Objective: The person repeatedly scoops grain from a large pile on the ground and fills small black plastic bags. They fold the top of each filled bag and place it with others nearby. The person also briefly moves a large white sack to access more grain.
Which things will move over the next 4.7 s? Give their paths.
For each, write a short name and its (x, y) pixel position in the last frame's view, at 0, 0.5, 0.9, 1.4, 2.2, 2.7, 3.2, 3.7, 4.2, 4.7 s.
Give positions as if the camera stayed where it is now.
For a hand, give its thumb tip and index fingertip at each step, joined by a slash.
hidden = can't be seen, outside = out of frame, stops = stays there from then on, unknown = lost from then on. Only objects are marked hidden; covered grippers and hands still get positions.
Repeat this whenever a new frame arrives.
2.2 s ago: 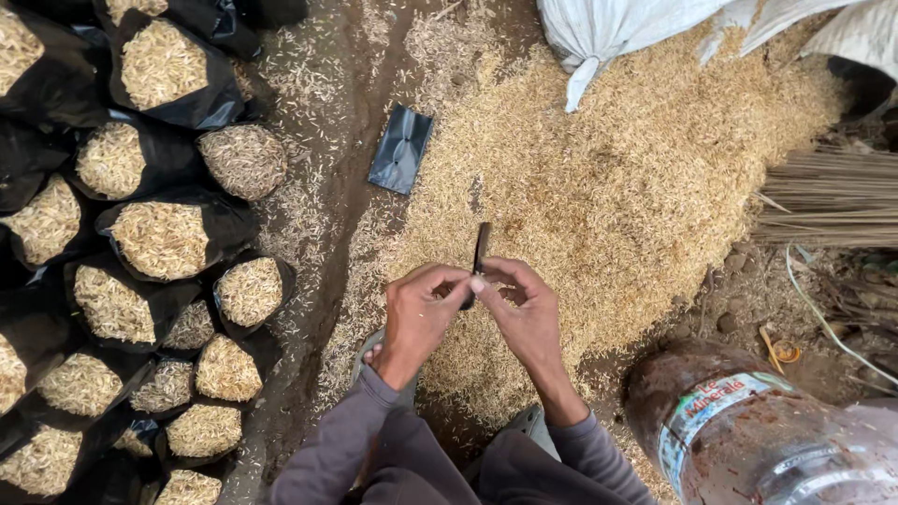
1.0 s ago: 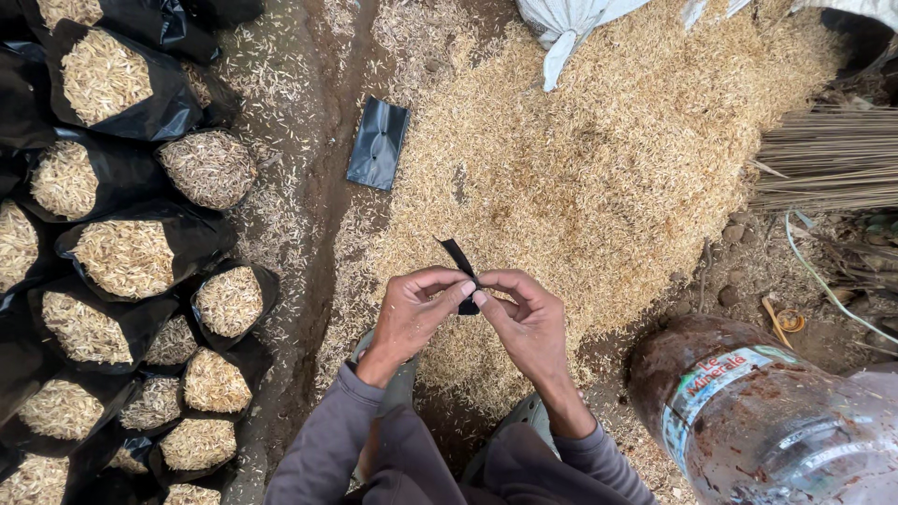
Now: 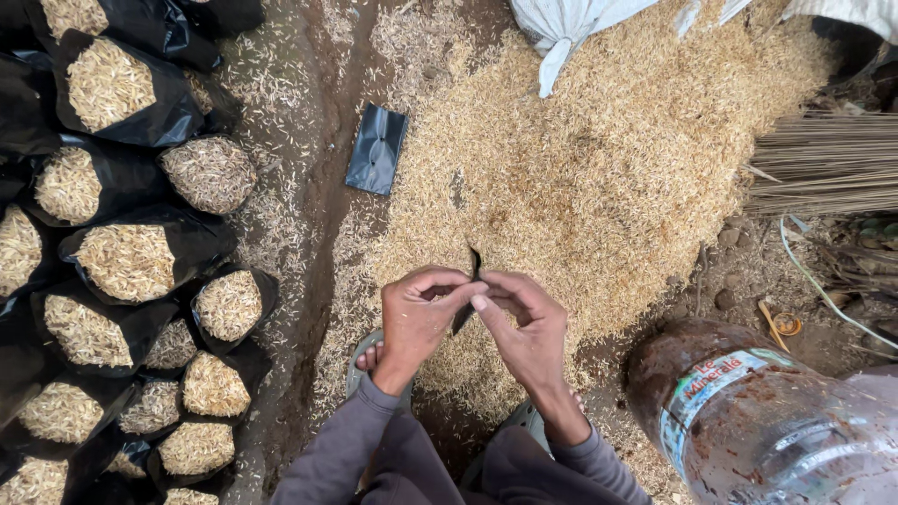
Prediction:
small black plastic bag: (469, 288) (483, 284) (485, 290) (489, 293) (482, 277) (492, 276) (497, 265) (501, 273) (491, 284) (490, 284)
left hand: (475, 290)/(471, 280) (483, 308)/(478, 302) (465, 293)/(467, 282) (472, 311)/(471, 298) (467, 288)/(461, 259) (460, 284)/(459, 266) (480, 295)/(475, 279) (484, 306)/(478, 291) (473, 274)/(470, 258) (472, 276)/(462, 263)
right hand: (483, 301)/(489, 279) (498, 298)/(490, 289) (510, 292)/(501, 287) (514, 293)/(513, 290) (509, 293)/(515, 289) (508, 296)/(514, 292) (492, 305)/(502, 292) (497, 303)/(497, 295) (600, 240)/(662, 205) (579, 272)/(608, 232)

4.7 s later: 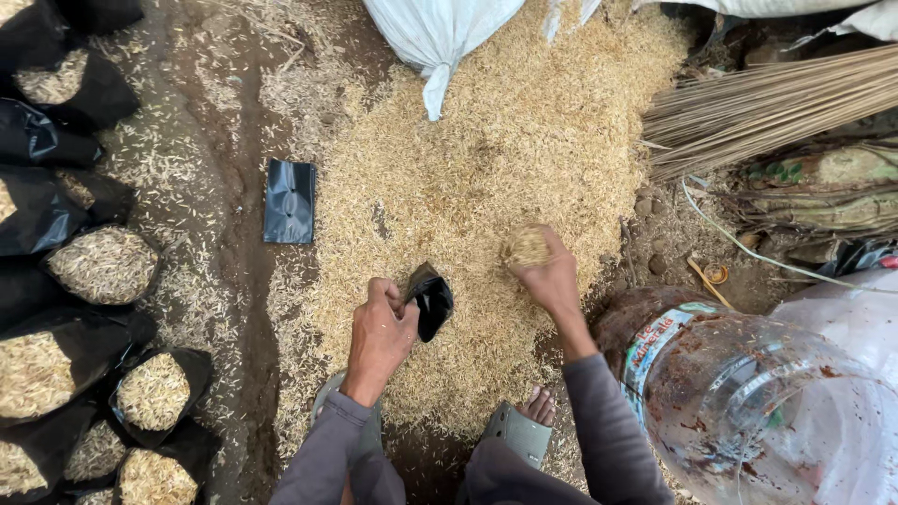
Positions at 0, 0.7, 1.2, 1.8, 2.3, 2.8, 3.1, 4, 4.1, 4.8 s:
small black plastic bag: (429, 302) (430, 295) (433, 268) (429, 284) (424, 288) (412, 285) (426, 291) (417, 280) stops
left hand: (410, 299)/(398, 289) (416, 292)/(408, 277) (421, 299)/(408, 296) (410, 290)/(408, 306) (409, 295)/(406, 312) (409, 311)/(404, 329) (410, 317)/(403, 332) (400, 306)/(407, 325) (395, 305)/(400, 324) (415, 325)/(408, 310)
right hand: (513, 267)/(529, 223) (455, 320)/(452, 266) (455, 262)/(454, 239) (463, 313)/(471, 254) (442, 330)/(437, 272) (427, 300)/(418, 263) (440, 291)/(439, 272) (447, 272)/(444, 248) (426, 289)/(424, 275) (459, 264)/(450, 243)

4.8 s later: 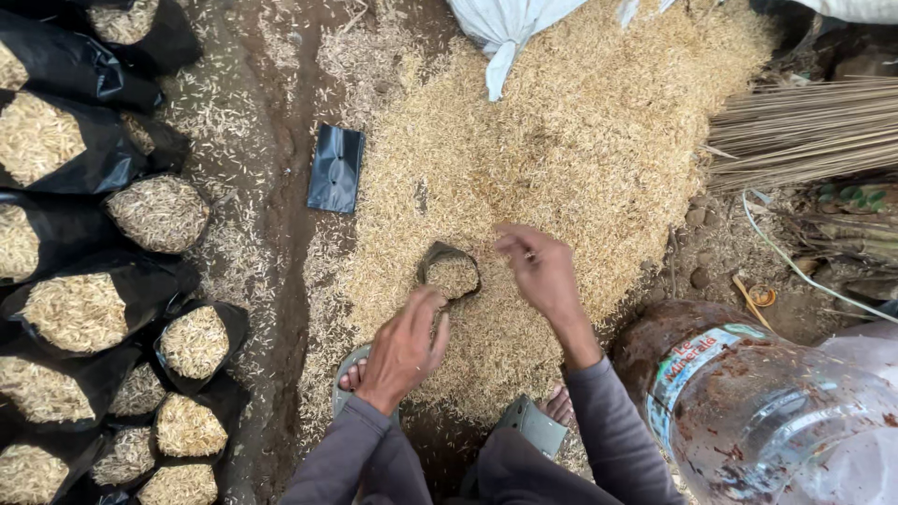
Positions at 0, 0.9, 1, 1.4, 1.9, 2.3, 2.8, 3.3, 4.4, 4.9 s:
small black plastic bag: (450, 274) (441, 274) (445, 271) (448, 265) (445, 287) (447, 290) (445, 278) (435, 271) outside outside
small black plastic bag: (335, 168) (335, 168) (335, 168) (335, 168) (335, 168) (335, 168) (335, 168) (335, 168) (335, 168) (326, 150)
left hand: (443, 315)/(437, 298) (429, 319)/(440, 307) (427, 319)/(442, 307) (438, 310)/(437, 299) (430, 287)/(412, 261) (430, 294)/(414, 273) (436, 329)/(401, 259) (429, 330)/(405, 262) (229, 304)/(190, 283) (351, 182)/(323, 172)
right hand: (495, 260)/(489, 237) (451, 294)/(448, 248) (448, 292)/(458, 235) (451, 276)/(448, 248) (462, 285)/(461, 263) (454, 290)/(458, 268) (488, 284)/(489, 281) (493, 291)/(501, 269) (469, 313)/(471, 316) (575, 362)/(578, 334)

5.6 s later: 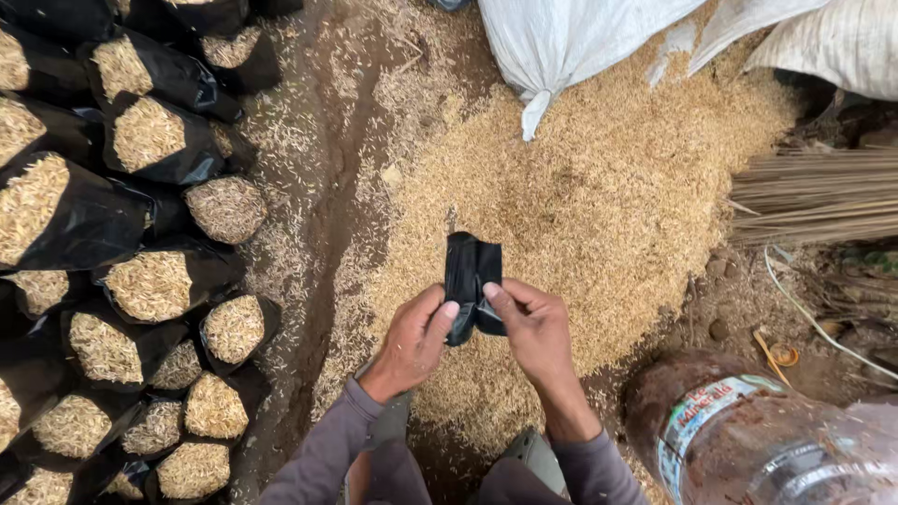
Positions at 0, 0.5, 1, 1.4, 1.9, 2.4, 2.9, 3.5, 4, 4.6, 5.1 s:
small black plastic bag: (473, 285) (464, 284) (543, 277) (469, 280) (459, 304) (468, 301) (473, 311) (465, 305) (454, 324) (408, 283) (429, 278)
flat black plastic bag: hidden hidden (394, 183) (450, 132) stops
flat black plastic bag: hidden hidden hidden hidden hidden hidden hidden hidden hidden (497, 300) (419, 268)
left hand: (449, 301)/(448, 311) (457, 301)/(444, 317) (400, 215)/(394, 227) (468, 275)/(478, 270) (453, 310)/(433, 280) (453, 306)/(455, 297) (458, 321)/(465, 308) (458, 309)/(465, 308) (458, 319)/(454, 322) (401, 288)/(403, 289) (434, 304)/(424, 302)
right hand: (490, 288)/(481, 293) (475, 305)/(478, 282) (557, 286)/(556, 276) (479, 296)/(476, 290) (474, 302)/(485, 291) (472, 310)/(481, 296) (480, 314)/(479, 296) (475, 314)/(474, 302) (470, 328)/(466, 312) (525, 295)/(517, 286) (467, 303)/(473, 279)

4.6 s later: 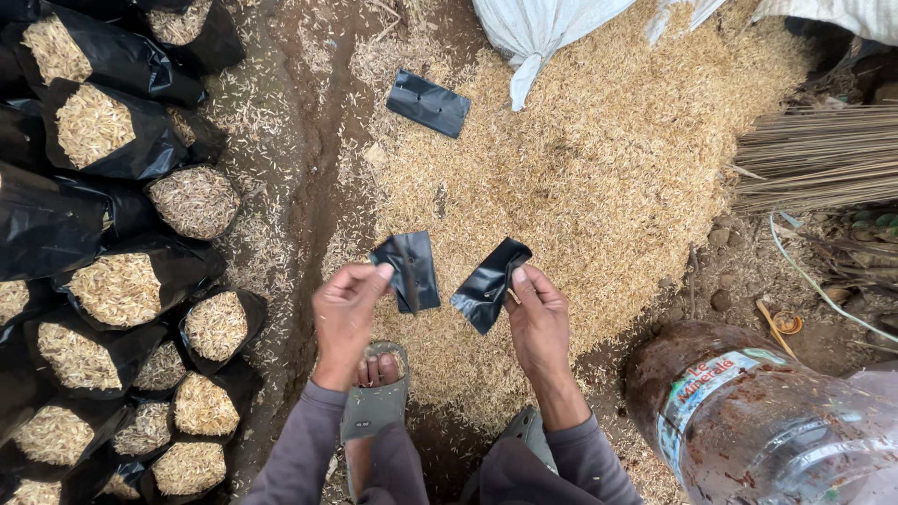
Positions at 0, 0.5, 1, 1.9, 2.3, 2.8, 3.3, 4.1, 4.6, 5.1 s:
small black plastic bag: (397, 267) (419, 261) (449, 285) (442, 293) (454, 292) (466, 271) (476, 273) (467, 264) (477, 278) (492, 283)
flat black plastic bag: (490, 285) (405, 253) stops
left hand: (388, 275)/(390, 276) (422, 292)/(411, 291) (452, 320)/(444, 313) (442, 300)/(443, 304) (453, 306)/(453, 304) (447, 295)/(435, 283) (447, 294)/(440, 274) (464, 297)/(455, 276) (481, 315)/(479, 298) (480, 326)/(477, 312)
right hand: (520, 278)/(512, 269) (458, 290)/(463, 264) (478, 298)/(469, 291) (481, 301)/(474, 291) (478, 308)/(475, 300) (488, 302)/(490, 302) (476, 316)/(475, 307) (484, 311)/(481, 290) (481, 304)/(481, 306) (496, 304)/(501, 307)

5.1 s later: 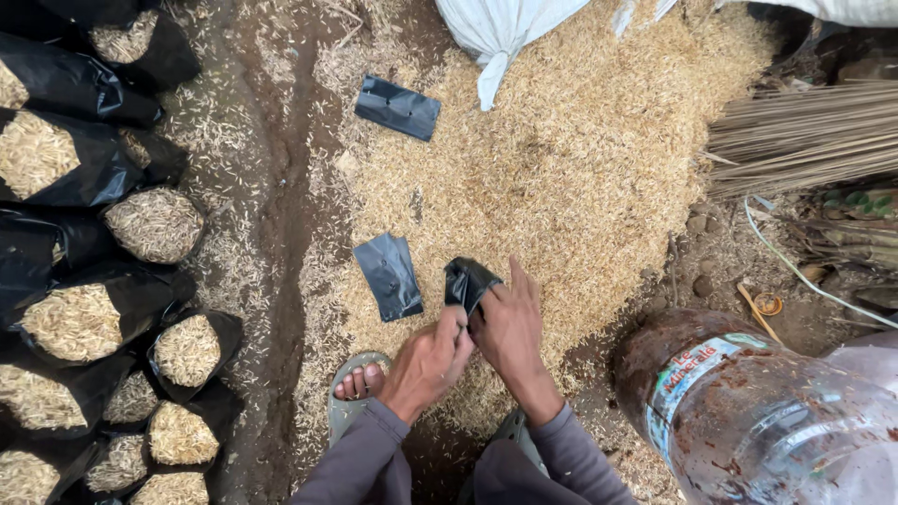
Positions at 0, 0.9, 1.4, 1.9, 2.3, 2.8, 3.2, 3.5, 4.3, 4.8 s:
small black plastic bag: (469, 283) (430, 272) (424, 269) (430, 263) (452, 273) (433, 273) (435, 265) (428, 279) (439, 266) (430, 269)
left hand: (460, 328)/(455, 314) (417, 270)/(406, 273) (407, 295)/(397, 258) (423, 279)/(414, 264) (435, 291)/(436, 270) (406, 309)/(435, 292) (418, 312)/(428, 298) (425, 328)/(432, 315) (424, 302)/(422, 308) (421, 255)/(399, 245)
right hand: (475, 303)/(481, 306) (490, 264)/(499, 225) (441, 303)/(441, 246) (441, 280)/(440, 268) (479, 323)/(494, 262) (456, 320)/(453, 277) (438, 279)/(442, 224) (441, 277)/(440, 252) (437, 281)/(450, 245) (465, 321)/(470, 267)

